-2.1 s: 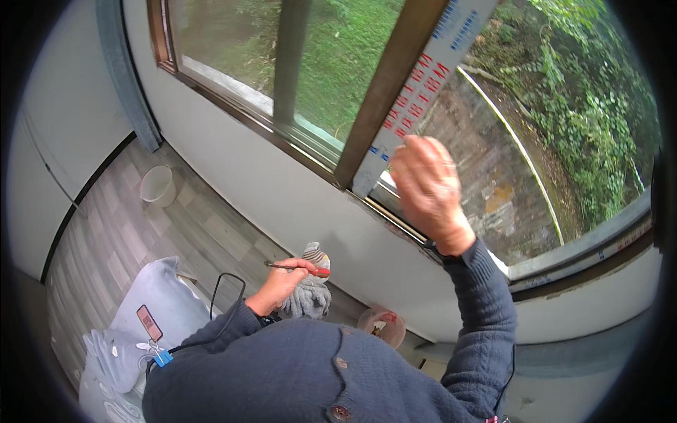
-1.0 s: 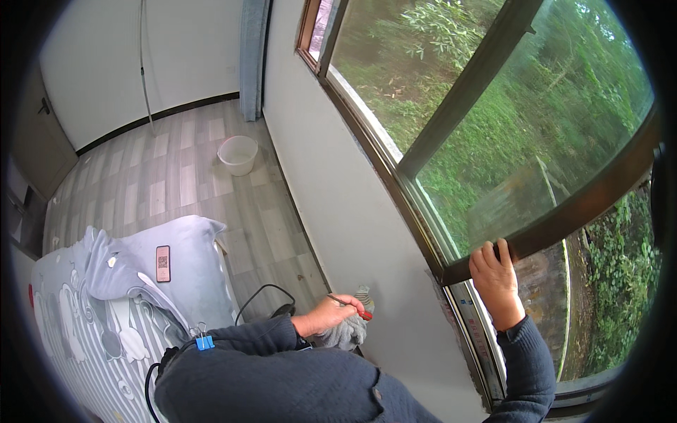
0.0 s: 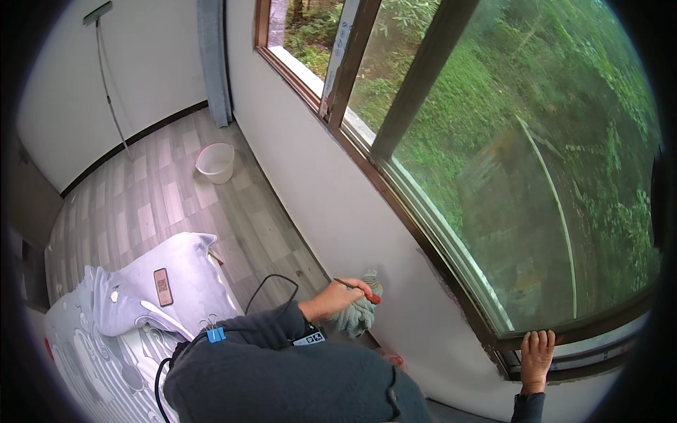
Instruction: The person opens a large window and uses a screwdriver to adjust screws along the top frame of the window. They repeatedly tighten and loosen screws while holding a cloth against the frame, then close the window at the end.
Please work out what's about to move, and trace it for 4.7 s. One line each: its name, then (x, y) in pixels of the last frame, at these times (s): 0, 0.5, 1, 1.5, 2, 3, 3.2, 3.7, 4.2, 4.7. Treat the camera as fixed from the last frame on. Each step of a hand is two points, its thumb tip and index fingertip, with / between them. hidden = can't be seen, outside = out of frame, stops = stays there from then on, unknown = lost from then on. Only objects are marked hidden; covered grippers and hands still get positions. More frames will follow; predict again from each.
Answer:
red-handled screwdriver: (363, 293) (355, 271) (316, 154) (326, 140) (322, 137) (324, 104) (327, 106) hidden hidden hidden
gray cloth with striped patch: (357, 311) (348, 294) (307, 176) (313, 171) (310, 166) (309, 139) (312, 140) (316, 141) (321, 148) (323, 147)
brown-framed sliding window screen: (508, 148) (519, 171) (517, 163) (540, 200) (538, 214) (585, 176) (588, 171) (597, 171) (601, 171) (568, 146)
sliding glass window sash with printed tape: (513, 148) (524, 172) (522, 162) (610, 192) stops
left hand: (363, 294)/(369, 298) (353, 274)/(361, 275) (316, 150)/(325, 133) (328, 137)/(338, 125) (320, 127)/(329, 117) (325, 104)/(338, 94) (329, 104)/(342, 95) (332, 107)/(345, 99) (337, 112)/(349, 105) (342, 115)/(354, 109)
right hand: (526, 347)/(530, 335) (531, 359)/(535, 346) (541, 354)/(545, 348) (554, 349)/(558, 358) (555, 348)/(557, 357) (554, 344)/(565, 354) (554, 344)/(567, 354) (555, 344)/(568, 351) (557, 352)/(565, 356) (553, 356)/(563, 358)

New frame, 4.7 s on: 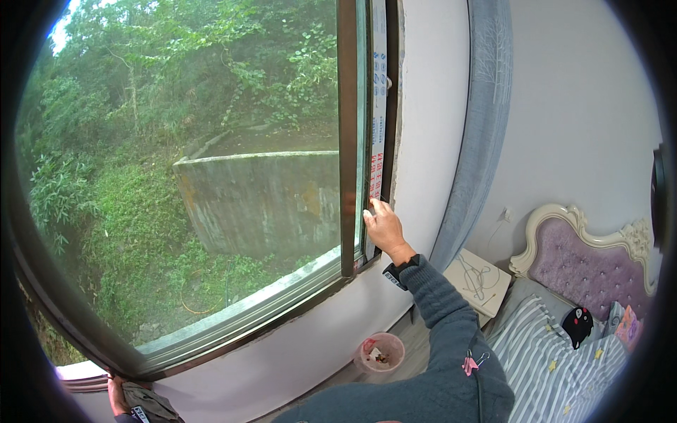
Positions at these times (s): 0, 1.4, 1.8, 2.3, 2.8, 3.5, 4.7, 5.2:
gray cloth with striped patch: (148, 403) (155, 408) (156, 408) (157, 407) (156, 404) (161, 406) (160, 390) (159, 388)
brown-framed sliding window screen: (185, 164) (182, 173) (183, 166) (172, 190) (150, 192) (152, 124) (161, 88) (162, 89)
left hand: (120, 377)/(116, 363) (121, 374)/(120, 364) (127, 383)/(120, 367) (129, 381)/(118, 364) (131, 382)/(114, 363) (122, 370)/(118, 360) (133, 371)/(123, 357) (132, 370)/(126, 359)
right hand: (364, 215)/(370, 200) (373, 202)/(376, 201) (378, 199)/(382, 197) (368, 203)/(371, 203) (355, 206)/(361, 198) (345, 216)/(355, 207) (355, 160)/(370, 161) (358, 163)/(371, 162)

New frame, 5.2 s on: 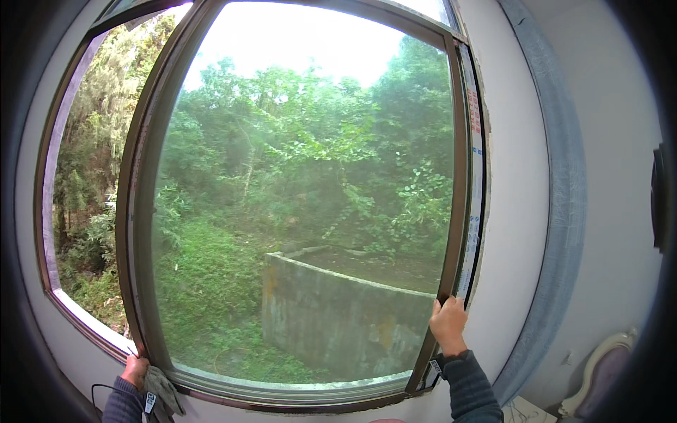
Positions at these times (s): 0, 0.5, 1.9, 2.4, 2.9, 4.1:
red-handled screwdriver: (135, 356) (135, 359) (119, 347) (117, 346) (120, 347) (123, 351)
gray cloth with striped patch: (162, 390) (161, 390) (140, 393) (138, 392) (143, 393) (151, 391)
brown-framed sliding window screen: (301, 201) (289, 195) (291, 325) (298, 330) (285, 335) (253, 324)
left hand: (149, 363)/(150, 354) (149, 366)/(150, 360) (127, 346)/(132, 346) (126, 345)/(129, 347) (129, 351)/(133, 351) (132, 359)/(134, 358)
right hand: (436, 304)/(447, 305) (438, 301)/(450, 299) (440, 323)/(443, 328) (432, 340)/(445, 336) (428, 361)/(434, 365) (439, 359)/(448, 360)

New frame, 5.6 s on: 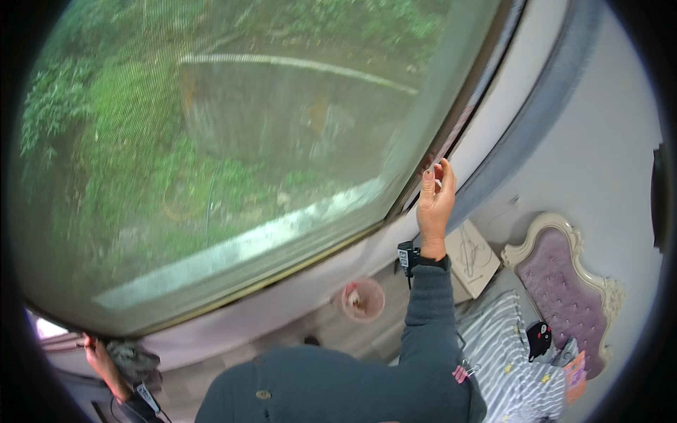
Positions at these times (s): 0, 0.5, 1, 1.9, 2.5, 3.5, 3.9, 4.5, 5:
red-handled screwdriver: (93, 345) hidden hidden (99, 329) (113, 353) (108, 330) (104, 334) (117, 339) (149, 364)
gray cloth with striped patch: (134, 363) hidden hidden (136, 347) (140, 347) (140, 357) (135, 362) (140, 361) (164, 382)
brown-framed sliding window screen: (227, 127) outside outside hidden hidden (104, 144) (112, 193) (93, 223) (99, 286)
right hand: (428, 171)/(439, 161) (449, 106)/(458, 110) (444, 108)/(459, 107) (454, 112)/(460, 112) (462, 112)/(477, 106) (465, 98)/(470, 99) (482, 99)/(487, 92) unknown

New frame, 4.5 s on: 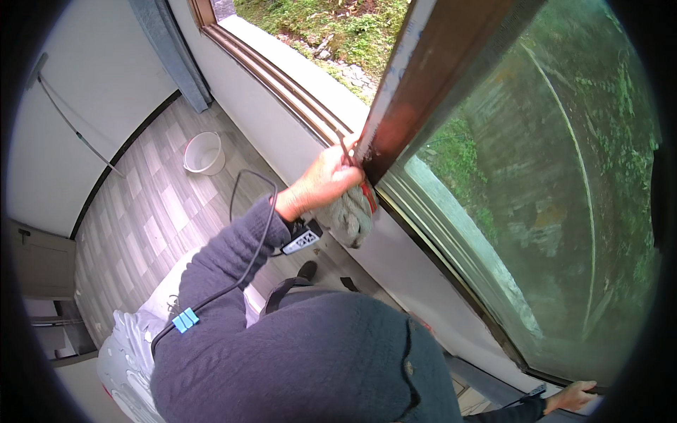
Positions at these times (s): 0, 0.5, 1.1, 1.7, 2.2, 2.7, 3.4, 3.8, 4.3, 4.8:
red-handled screwdriver: (357, 174) (341, 218) (323, 242) (275, 141) (270, 100) (278, 64) (244, 43) (261, 48) (298, 108) (367, 134)
gray cloth with striped patch: (348, 215) (330, 244) (309, 266) (224, 158) (211, 90) (206, 58) (216, 32) (234, 24) (279, 69) (304, 94)
brown-framed sliding window screen: (534, 164) (499, 209) stops
left hand: (354, 176)/(368, 133) (346, 218)/(350, 212) (326, 250)/(330, 243) (227, 150)/(239, 138) (209, 87)/(218, 77) (204, 54)/(210, 49) (211, 18)/(221, 18) (229, 8)/(246, 9) (272, 55)/(285, 59) (333, 93)/(359, 113)

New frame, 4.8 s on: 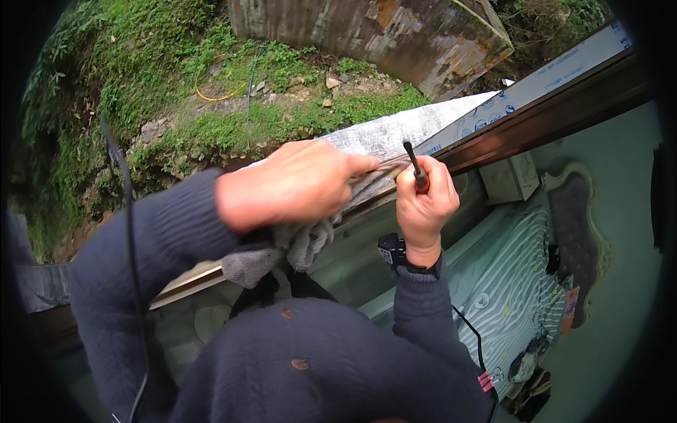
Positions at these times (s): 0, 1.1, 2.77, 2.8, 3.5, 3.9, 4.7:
red-handled screwdriver: (417, 171) (413, 227) hidden hidden (414, 136) (413, 141) hidden
gray cloth with striped patch: (301, 227) (311, 208) (342, 216) (342, 217) (345, 219) (344, 218) (339, 219)
left hand: (333, 187)/(368, 164) (359, 147)/(368, 142) (400, 146)/(409, 144) (400, 146)/(411, 144) (398, 150)/(416, 146) (401, 152)/(418, 151) (397, 157)/(407, 160)
right hand: (408, 168)/(416, 158) (413, 241)/(417, 219) (406, 133)/(416, 133) (406, 132)/(416, 133) (424, 120)/(431, 123) (414, 128)/(427, 129) (409, 139)/(417, 139)

